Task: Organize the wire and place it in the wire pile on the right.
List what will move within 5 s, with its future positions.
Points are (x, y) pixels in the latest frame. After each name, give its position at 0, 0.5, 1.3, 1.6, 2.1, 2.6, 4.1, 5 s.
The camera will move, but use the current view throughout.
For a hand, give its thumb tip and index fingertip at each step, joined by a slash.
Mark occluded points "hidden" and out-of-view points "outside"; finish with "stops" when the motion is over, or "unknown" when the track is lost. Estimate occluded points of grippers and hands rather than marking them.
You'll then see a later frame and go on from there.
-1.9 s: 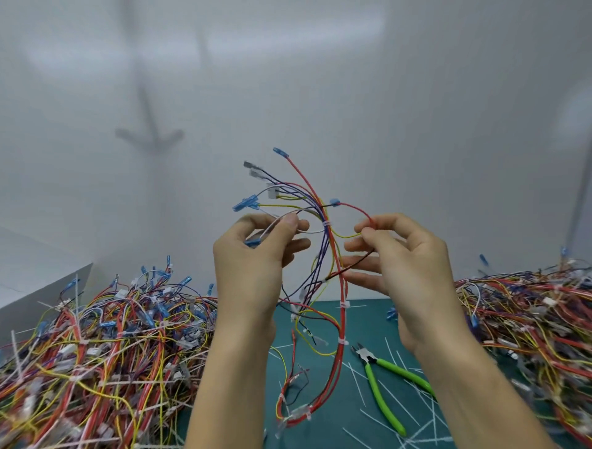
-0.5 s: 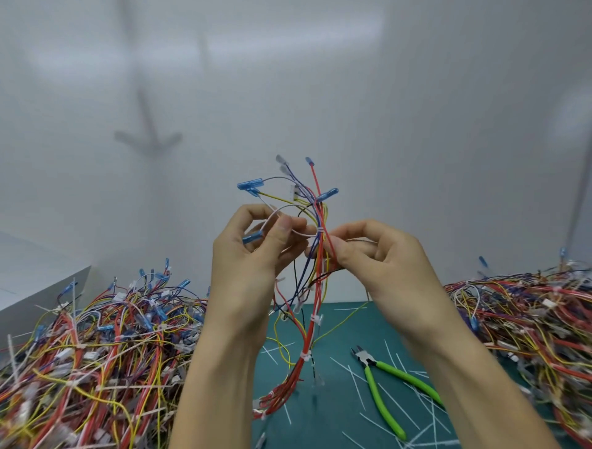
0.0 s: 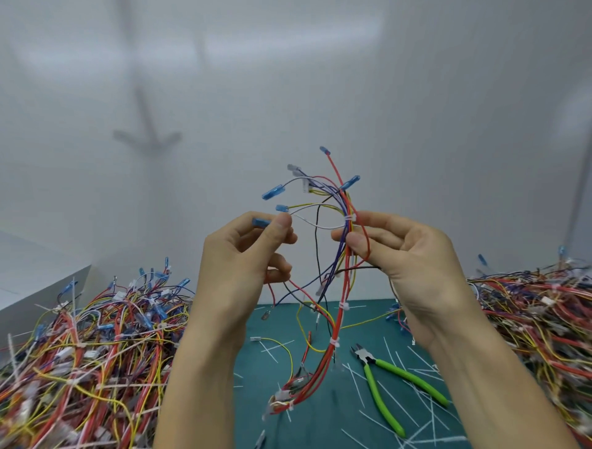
red multicolored wire harness with trimmed ties: (337, 274) (355, 265) (355, 270) (328, 268) (311, 273) (318, 275) (310, 268) (337, 277)
left hand: (285, 213)/(293, 232) (325, 287)/(314, 270) (369, 256)/(351, 248) (340, 263)/(334, 233) (302, 258)/(303, 228) (316, 253)/(315, 219) (307, 246)/(302, 211) (305, 233)/(309, 228)
right hand: (346, 234)/(348, 217) (365, 224)/(365, 205) (359, 228)/(361, 212) (361, 219)/(344, 220) (332, 262)/(322, 250) (334, 253)/(323, 253) (346, 237)/(336, 234) (347, 243)/(339, 238)

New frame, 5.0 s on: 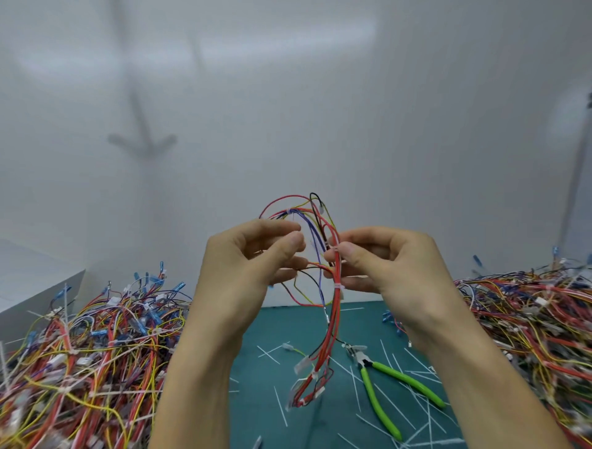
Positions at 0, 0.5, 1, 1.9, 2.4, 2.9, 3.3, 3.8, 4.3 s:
red multicolored wire harness with trimmed ties: (331, 280) (341, 274) (352, 258) (371, 243) (357, 243) (348, 243) (355, 252) (324, 273) (338, 274)
left hand: (299, 237)/(302, 231) (355, 286)/(339, 289) (338, 307)/(312, 279) (305, 330)/(297, 330) (267, 282)/(275, 295) (260, 260)/(270, 271) (263, 313)/(289, 298) (280, 224)/(275, 208) (304, 235)/(280, 212)
right hand: (341, 246)/(333, 242) (352, 233)/(346, 231) (367, 222)/(362, 219) (398, 207)/(386, 198) (388, 211)/(378, 205) (382, 216)/(370, 208) (379, 218)/(367, 211) (339, 268)/(325, 264) (341, 242)/(332, 245)

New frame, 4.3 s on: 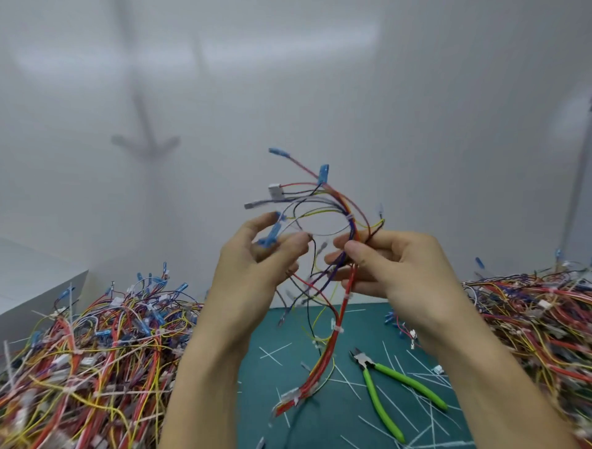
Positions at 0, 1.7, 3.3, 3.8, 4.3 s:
red multicolored wire harness with trimmed ties: (342, 276) (390, 230) hidden (538, 371) (538, 371)
left hand: (308, 236)/(284, 213) (289, 314)/(285, 285) unknown
right hand: (345, 244)/(336, 247) (432, 194)/(421, 191) (328, 236)/(307, 221) (346, 236)/(328, 233) (326, 246)/(307, 246)

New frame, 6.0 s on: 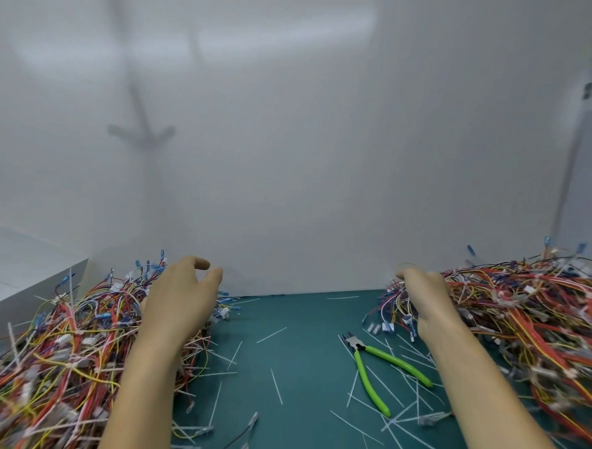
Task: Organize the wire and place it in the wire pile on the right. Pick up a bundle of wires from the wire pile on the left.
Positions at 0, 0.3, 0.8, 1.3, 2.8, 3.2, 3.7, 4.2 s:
red multicolored wire harness with trimmed ties: (495, 305) (474, 316) stops
red and yellow wire harness with long ties: hidden hidden hidden hidden (282, 331) (264, 356) (235, 382) hidden
red multicolored wire harness with long ties: hidden hidden hidden hidden hidden hidden (181, 317) (245, 315)
left hand: (217, 265)/(210, 262) (172, 269)/(156, 266) (154, 309)/(151, 300) (160, 307)/(134, 326) (184, 249)/(182, 255) (116, 314)/(103, 291) (181, 222)/(174, 203) (254, 227)/(241, 211)
right hand: (394, 275)/(416, 279) (347, 261)/(368, 247) (331, 237)/(314, 228) (300, 244)/(281, 249) (315, 250)/(301, 253) (281, 277)/(276, 287) (250, 376)/(249, 380) (246, 373)/(245, 367)

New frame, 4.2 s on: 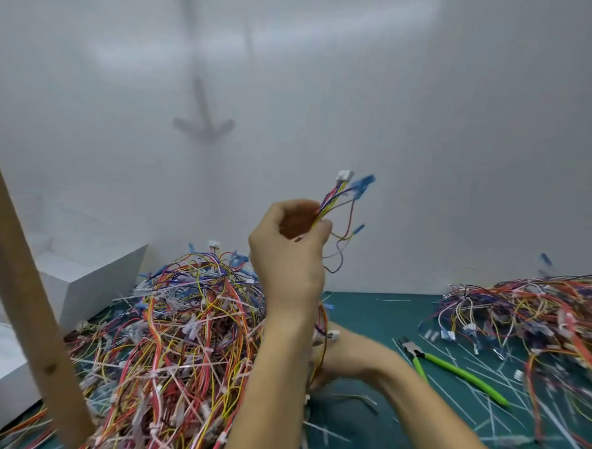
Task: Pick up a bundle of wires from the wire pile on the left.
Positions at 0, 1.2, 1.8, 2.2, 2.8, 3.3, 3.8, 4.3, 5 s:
red and yellow wire harness with long ties: hidden (316, 379) (262, 373) (255, 376) hidden hidden hidden hidden hidden
red multicolored wire harness with long ties: (319, 310) (453, 268) (497, 267) (488, 259) (423, 266) (402, 267) (414, 270) (424, 271) (432, 271)
left hand: (329, 220)/(319, 203) (372, 279)/(370, 291) (304, 331)/(293, 325) (288, 322)/(288, 314) (370, 187)/(376, 188) (392, 200)/(389, 194) (395, 205)/(406, 205) (396, 201)/(399, 205) (401, 202)/(406, 205)
right hand: (307, 368)/(303, 361) (486, 196)/(486, 194) (509, 179)/(493, 172) (491, 187)/(482, 181) (413, 216)/(404, 208) (391, 218)/(370, 209) (406, 213)/(386, 214) (405, 205)/(387, 205) (411, 205)/(399, 205)

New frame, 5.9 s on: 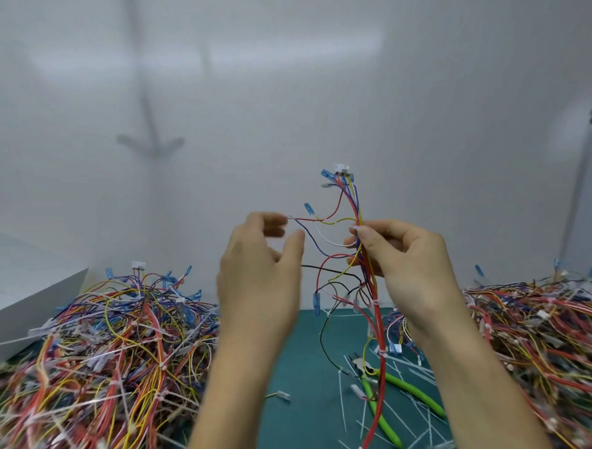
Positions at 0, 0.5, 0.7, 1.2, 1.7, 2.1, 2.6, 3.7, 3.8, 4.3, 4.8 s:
red multicolored wire harness with long ties: (370, 296) (370, 286) (375, 293) (371, 293) (365, 290) (365, 288) (371, 286) (339, 289) (340, 289) (342, 289) (321, 276)
left hand: (297, 227)/(291, 217) (356, 251)/(352, 220) (300, 250)/(281, 226) (315, 250)/(322, 259) (288, 261)/(293, 242) (281, 244)/(275, 228) (272, 282)/(295, 269) (304, 247)/(310, 247) (303, 246)/(310, 244) (310, 252)/(319, 241) (276, 241)/(281, 232)
right hand: (361, 227)/(351, 229) (362, 227)/(361, 240) (367, 221)/(356, 223) (363, 218)/(354, 218) (367, 223)/(352, 219) (370, 223)/(356, 217) (378, 219)/(362, 211) (330, 254)/(324, 247) (327, 258)/(326, 250) (335, 251)/(333, 247) (333, 243)/(330, 257)

